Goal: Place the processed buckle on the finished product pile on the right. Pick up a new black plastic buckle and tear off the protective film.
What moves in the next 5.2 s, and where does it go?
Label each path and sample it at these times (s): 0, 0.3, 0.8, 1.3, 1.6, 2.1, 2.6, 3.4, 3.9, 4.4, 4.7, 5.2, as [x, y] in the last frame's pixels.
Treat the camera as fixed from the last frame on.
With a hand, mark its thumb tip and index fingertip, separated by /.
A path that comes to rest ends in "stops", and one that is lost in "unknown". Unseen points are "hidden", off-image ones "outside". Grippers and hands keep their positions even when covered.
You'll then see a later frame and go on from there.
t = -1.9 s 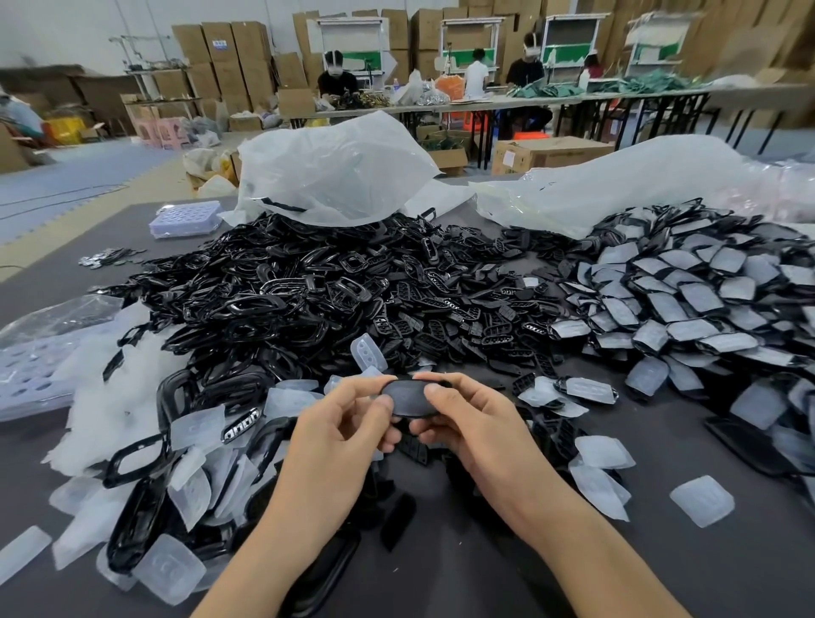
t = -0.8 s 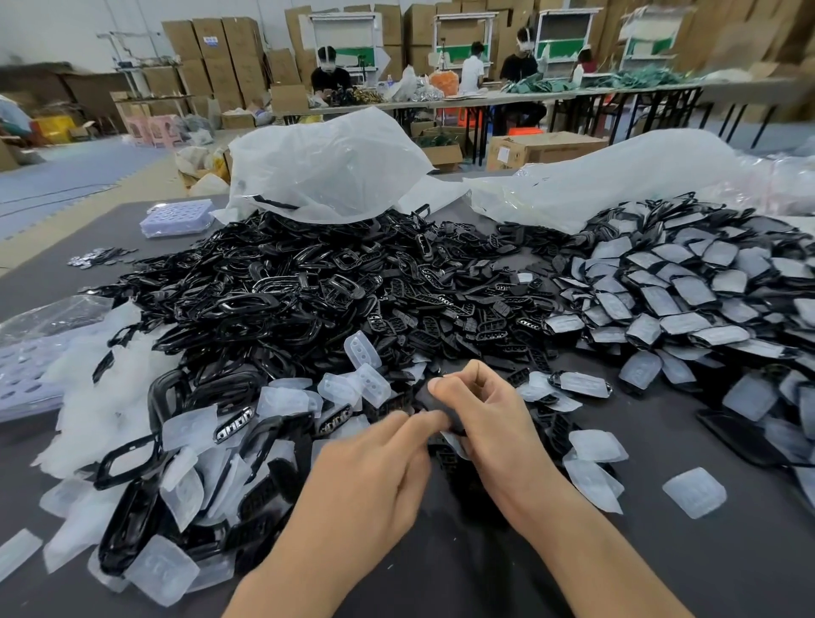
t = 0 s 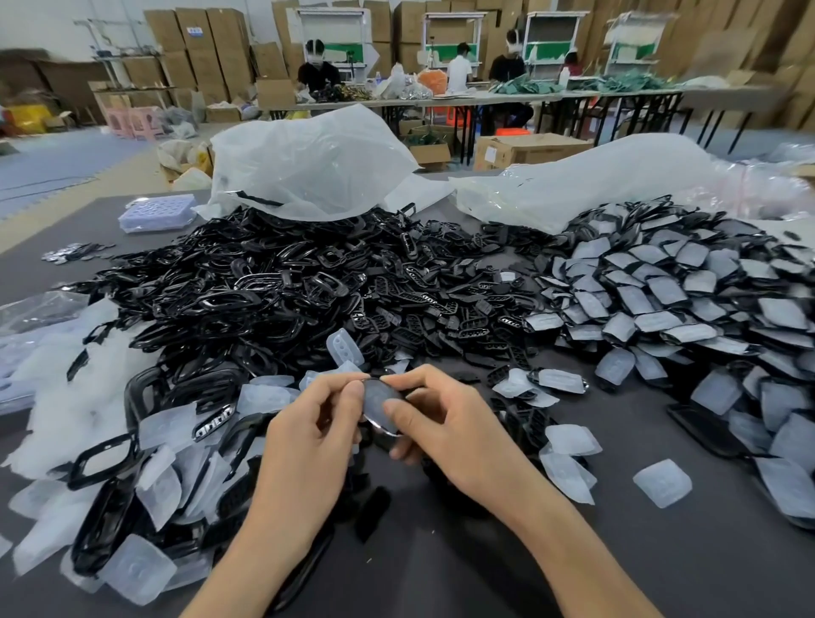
black plastic buckle with translucent cover: [381, 406] [509, 294] hidden hidden hidden hidden hidden hidden hidden hidden hidden hidden
black plastic buckle frame: hidden hidden hidden hidden hidden hidden hidden hidden [313, 307] [375, 380] [368, 393] [379, 391]
small black plastic insert: hidden hidden hidden hidden hidden [268, 343] [257, 348] [184, 353] [248, 336] [366, 383] [375, 390] [376, 389]
left hand: [356, 388]/[374, 388] [350, 384]/[378, 374] [393, 432]/[393, 407] [377, 407]/[376, 394] [345, 370]/[358, 354] [257, 354]/[253, 336] [242, 358]/[246, 341] [167, 365]/[168, 345] [233, 342]/[240, 325] [355, 383]/[369, 374] [360, 384]/[368, 372] [360, 388]/[369, 374]
right hand: [384, 401]/[379, 389] [514, 303]/[513, 279] [487, 333]/[476, 314] [426, 396]/[439, 390] [404, 328]/[406, 306] [303, 319]/[309, 322] [275, 343]/[281, 331] [243, 351]/[279, 327] [304, 318]/[324, 331] [389, 369]/[379, 361] [391, 371]/[378, 351] [393, 370]/[383, 356]

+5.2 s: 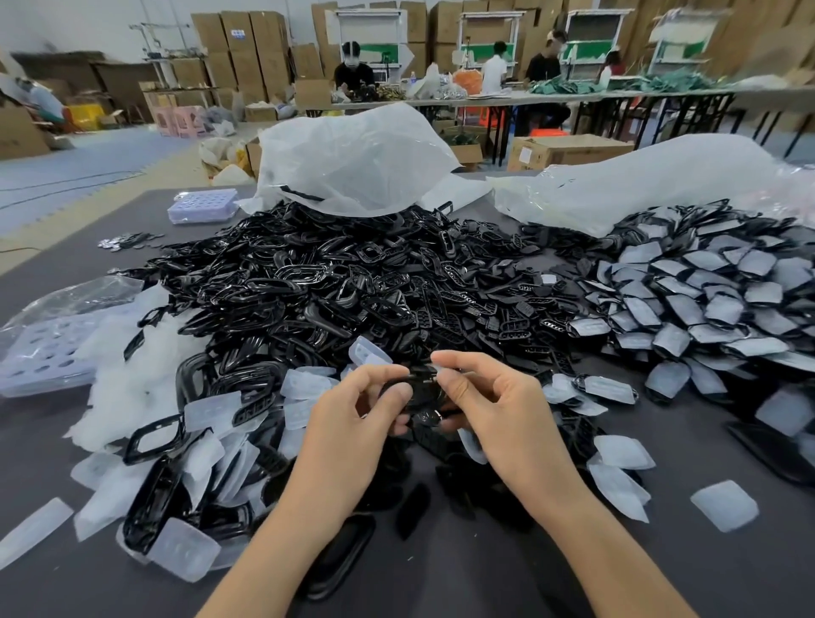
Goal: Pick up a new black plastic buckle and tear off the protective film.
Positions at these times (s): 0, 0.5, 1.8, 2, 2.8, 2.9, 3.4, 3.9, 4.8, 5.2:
black plastic buckle frame: [423, 389] [498, 348] [478, 349] [473, 352] [465, 360] [476, 351] [453, 375] [454, 382] [456, 388] [459, 389]
translucent plastic cover: hidden hidden [439, 380] [435, 380] [437, 415] [432, 403] [443, 398] [434, 387] [450, 387] [455, 387]
left hand: [403, 385]/[413, 371] [429, 418]/[435, 406] [420, 373]/[446, 364] [421, 377]/[439, 369] [442, 392]/[453, 377] [431, 386]/[437, 371] [424, 387]/[428, 384] [421, 378]/[419, 381] [420, 391]/[441, 371] [427, 389]/[446, 368]
right hand: [438, 369]/[429, 353] [505, 342]/[503, 337] [488, 349]/[471, 341] [479, 350]/[461, 343] [473, 357]/[453, 352] [485, 350]/[466, 343] [439, 378]/[448, 362] [439, 381]/[437, 364] [434, 384]/[434, 369] [440, 387]/[439, 370]

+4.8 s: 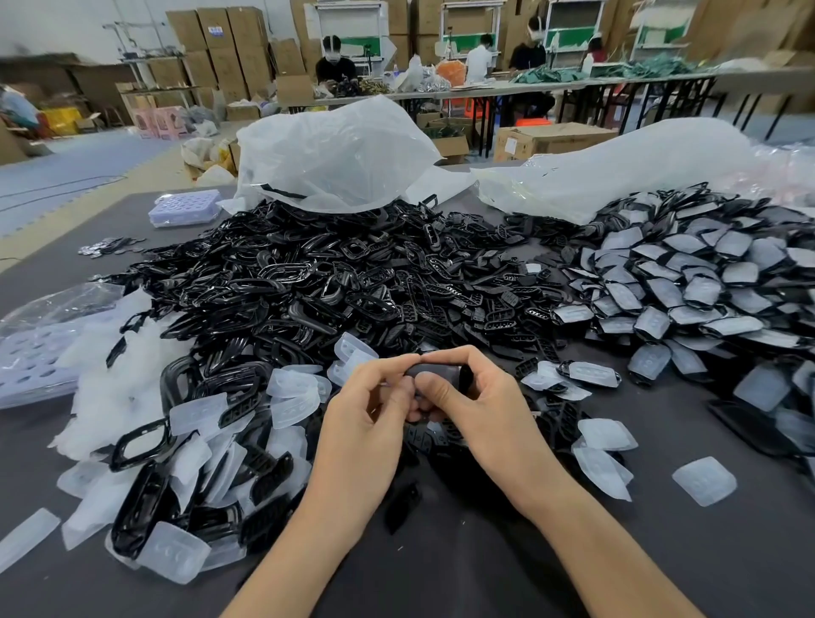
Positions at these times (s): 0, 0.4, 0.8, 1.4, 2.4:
black plastic buckle frame: [439, 378] [442, 379] [433, 377] [435, 387] [463, 384]
translucent plastic cover: [433, 377] [438, 377] [429, 375] [432, 387] [463, 384]
left hand: [405, 383]/[424, 362] [411, 381]/[429, 359] [406, 378]/[428, 361] [409, 385]/[426, 376] [441, 453]/[494, 409]
right hand: [418, 375]/[417, 360] [424, 378]/[422, 361] [422, 378]/[416, 357] [426, 374]/[419, 369] [448, 364]/[471, 373]

